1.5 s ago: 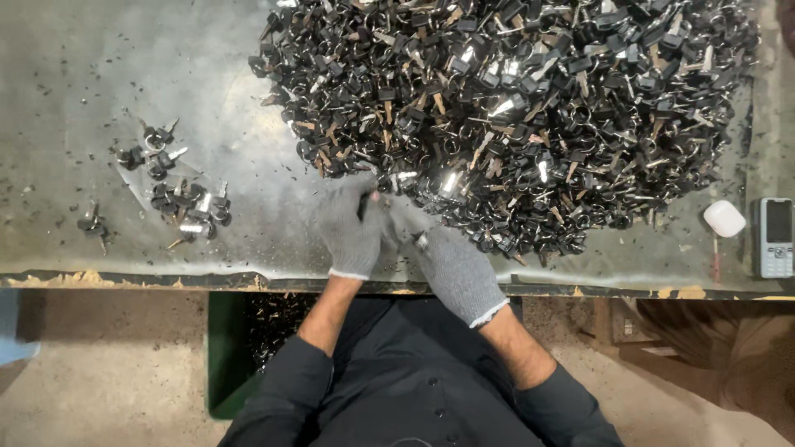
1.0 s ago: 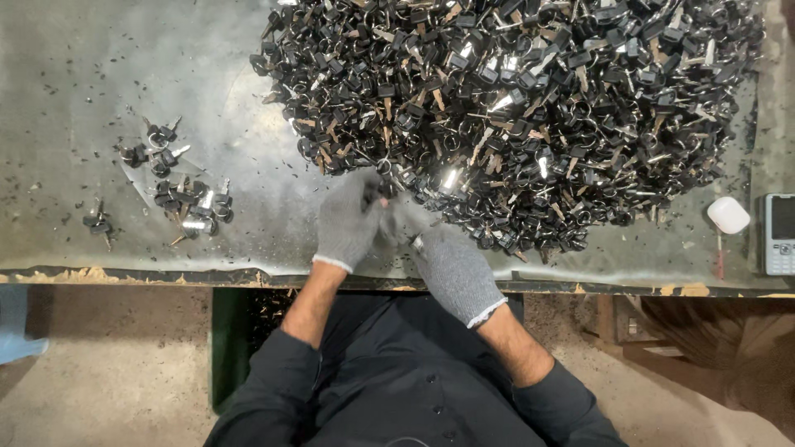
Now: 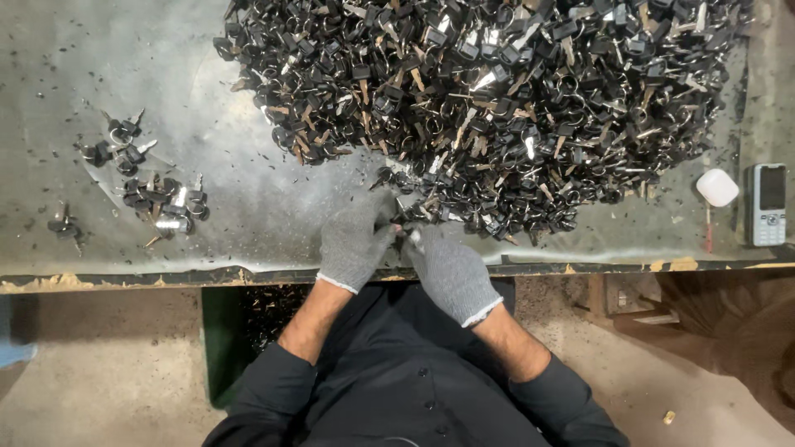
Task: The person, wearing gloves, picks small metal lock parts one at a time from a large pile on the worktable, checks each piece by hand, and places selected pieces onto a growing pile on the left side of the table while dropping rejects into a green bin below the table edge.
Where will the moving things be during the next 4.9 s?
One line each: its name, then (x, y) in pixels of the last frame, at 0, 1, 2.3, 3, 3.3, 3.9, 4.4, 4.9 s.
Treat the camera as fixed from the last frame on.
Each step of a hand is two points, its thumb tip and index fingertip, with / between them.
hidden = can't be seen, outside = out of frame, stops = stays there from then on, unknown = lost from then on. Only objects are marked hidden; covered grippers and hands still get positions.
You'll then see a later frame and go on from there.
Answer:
bunch of black-headed keys: (402, 221) (403, 214) (403, 220) (400, 215) (404, 214) (401, 210) (405, 205) (413, 214)
small metal hand tool: (414, 236) (410, 225) (421, 234) (409, 224) (406, 223) (409, 219) (409, 228) (408, 237)
left hand: (395, 229)/(388, 194) (392, 228)/(395, 218) (387, 226)/(378, 220) (387, 228)/(391, 211) (387, 231)/(393, 205) (387, 224)/(390, 205) (385, 225)/(399, 210) (390, 234)/(382, 237)

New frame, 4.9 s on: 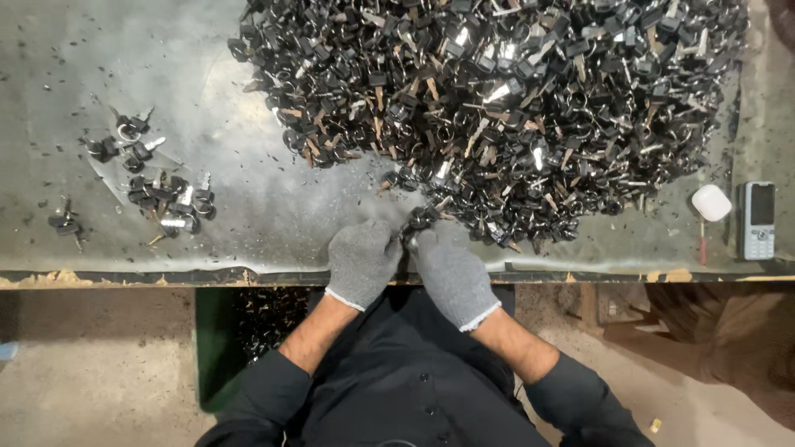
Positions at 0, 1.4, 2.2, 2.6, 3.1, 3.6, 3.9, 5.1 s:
small metal hand tool: (414, 242) (436, 239) (433, 226) (427, 229) (418, 233) (417, 229) (417, 226) (415, 242)
left hand: (396, 239)/(389, 241) (404, 224)/(405, 208) (397, 240)/(402, 224) (394, 237)/(403, 221) (395, 238)/(403, 224) (393, 235)/(399, 207) (391, 238)/(396, 220) (398, 229)/(398, 214)
right hand: (421, 255)/(431, 247) (433, 255)/(449, 246) (425, 237)/(437, 229) (430, 252)/(434, 247) (425, 242)/(430, 239) (430, 252)/(433, 243) (414, 242)/(424, 232) (422, 252)/(433, 245)

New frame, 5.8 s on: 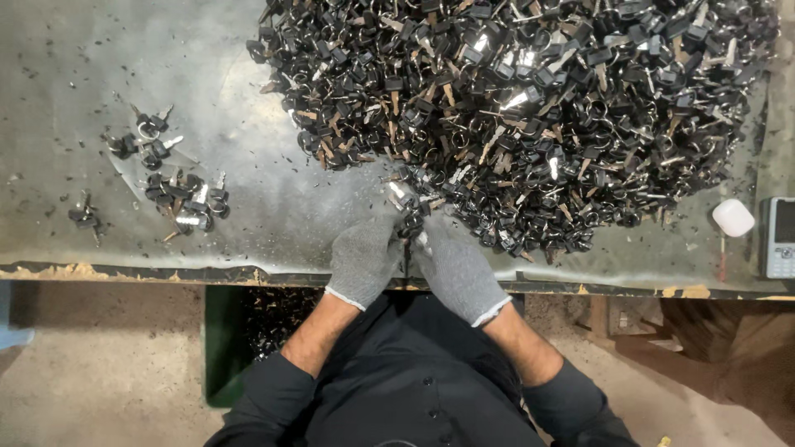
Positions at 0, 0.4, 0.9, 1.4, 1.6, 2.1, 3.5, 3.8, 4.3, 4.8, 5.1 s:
small metal hand tool: (421, 238) (421, 238) (420, 236) (425, 230) (427, 227) hidden (410, 263) (438, 239) (418, 239) (421, 242) (423, 245)
left hand: (396, 242)/(398, 221) (400, 244)/(404, 238) (402, 245)/(404, 239) (399, 247)/(409, 232) (392, 244)/(393, 214) (397, 253)/(408, 237) (398, 240)/(401, 212) (394, 242)/(397, 211) (392, 244)/(395, 232) (389, 244)/(395, 237) (396, 242)/(398, 219)
right hand: (419, 254)/(430, 235) (433, 256)/(436, 225) (424, 248)/(428, 241) (424, 257)/(429, 250) (422, 242)/(429, 229) (431, 265)/(433, 258) (410, 274)/(415, 259) (442, 260)/(434, 245) (414, 255)/(421, 244) (420, 261)/(422, 237) (425, 258)/(433, 245)

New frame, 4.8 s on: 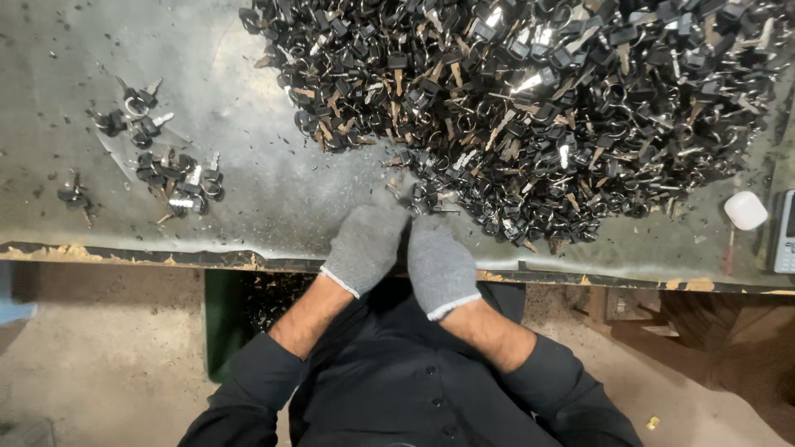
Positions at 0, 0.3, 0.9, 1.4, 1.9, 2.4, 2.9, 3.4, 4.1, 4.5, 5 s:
small metal hand tool: (422, 228) (424, 231) (415, 225) (417, 231) (419, 236) (423, 231) (448, 222) (425, 223) (419, 229) (417, 224) (417, 222)
left hand: (389, 228)/(395, 222) (396, 227)/(399, 204) (397, 230)/(399, 222) (393, 232)/(408, 215) (393, 237)/(386, 227) (402, 247)/(393, 207) (400, 224)/(402, 206) (393, 234)/(386, 194) (396, 235)/(402, 219) (396, 232)/(403, 216) (392, 231)/(399, 211)
right hand: (421, 247)/(423, 223) (426, 244)/(434, 231) (427, 234)/(434, 227) (420, 245)/(427, 232) (424, 251)/(434, 238) (416, 245)/(426, 237) (435, 240)/(446, 233) (424, 238)/(433, 228) (429, 238)/(435, 222) (424, 234)/(439, 222) (417, 230)/(424, 226)

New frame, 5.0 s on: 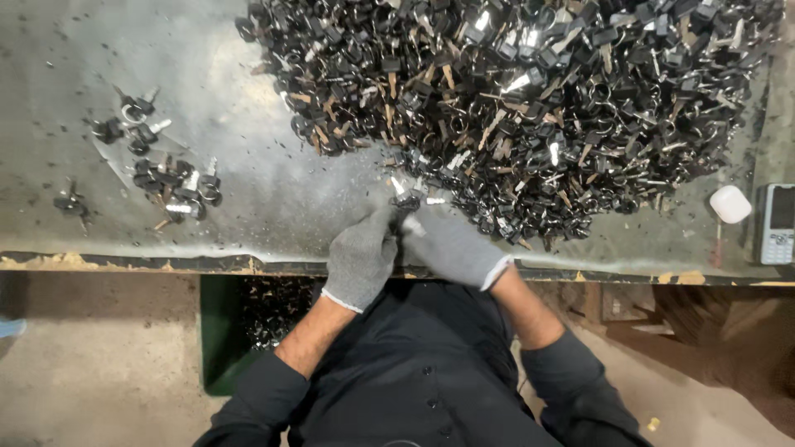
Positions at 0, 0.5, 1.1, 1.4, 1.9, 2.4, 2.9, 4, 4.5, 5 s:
bunch of black-headed keys: (409, 200) (402, 219) (318, 195) (203, 152) stops
small metal hand tool: (411, 225) (411, 239) (421, 232) (413, 236) (424, 222) (418, 217) hidden (410, 243) (423, 221) (412, 213)
left hand: (387, 234)/(394, 213) (396, 243)/(389, 244) (328, 195)/(325, 193) (399, 169)/(401, 147) (399, 222)/(401, 202) (397, 225)/(406, 199) (394, 220)/(404, 196) (384, 212)/(401, 188) (402, 215)/(403, 203) (394, 220)/(396, 205)
right hand: (412, 233)/(418, 228) (426, 248)/(431, 230) (412, 243)/(414, 210) (412, 250)/(420, 204) (422, 233)/(428, 217) (424, 230)/(428, 223) (428, 230)/(431, 211) (415, 254)/(422, 238) (421, 239)/(431, 222) (414, 225)/(431, 220)

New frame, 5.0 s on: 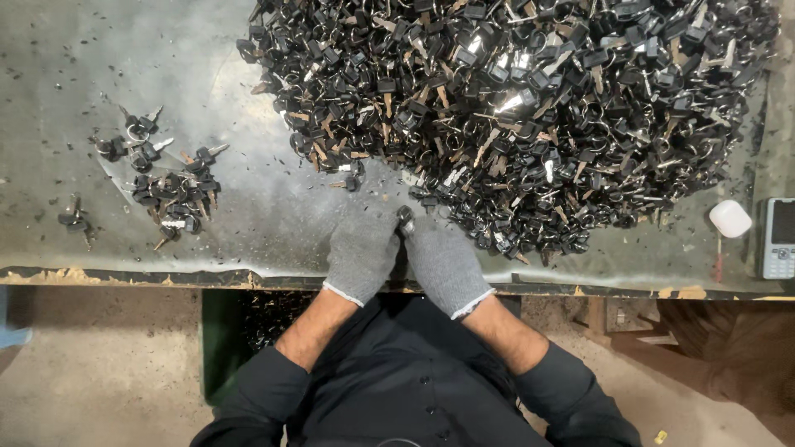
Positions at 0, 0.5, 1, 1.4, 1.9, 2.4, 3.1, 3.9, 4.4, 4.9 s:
small set of black-headed keys: (405, 217) (407, 215) (413, 211) (411, 213) (415, 211) (414, 218) (290, 204) (219, 183) stops
small set of black-headed keys: (350, 179) (350, 179) (350, 179) (350, 179) (350, 179) (350, 179) (350, 179) (411, 219) stops
small metal hand tool: (409, 227) (412, 232) (422, 224) (416, 231) (409, 236) (415, 247) (426, 237) (419, 239) stops
left hand: (390, 235)/(392, 220) (397, 233)/(402, 221) (395, 238)/(404, 209) (398, 237)/(402, 218) (392, 240)/(407, 219) (394, 240)/(389, 242) (335, 213)/(329, 219) (398, 238)/(398, 217) (397, 238)/(398, 224) (398, 241)/(402, 215)
right hand: (410, 240)/(427, 235) (422, 246)/(432, 237) (421, 238)/(434, 235) (427, 232)/(434, 229) (411, 251)/(419, 237) (434, 254)/(435, 230) (423, 248)/(437, 238) (415, 254)/(423, 231) (422, 249)/(430, 219) (423, 243)/(435, 237)

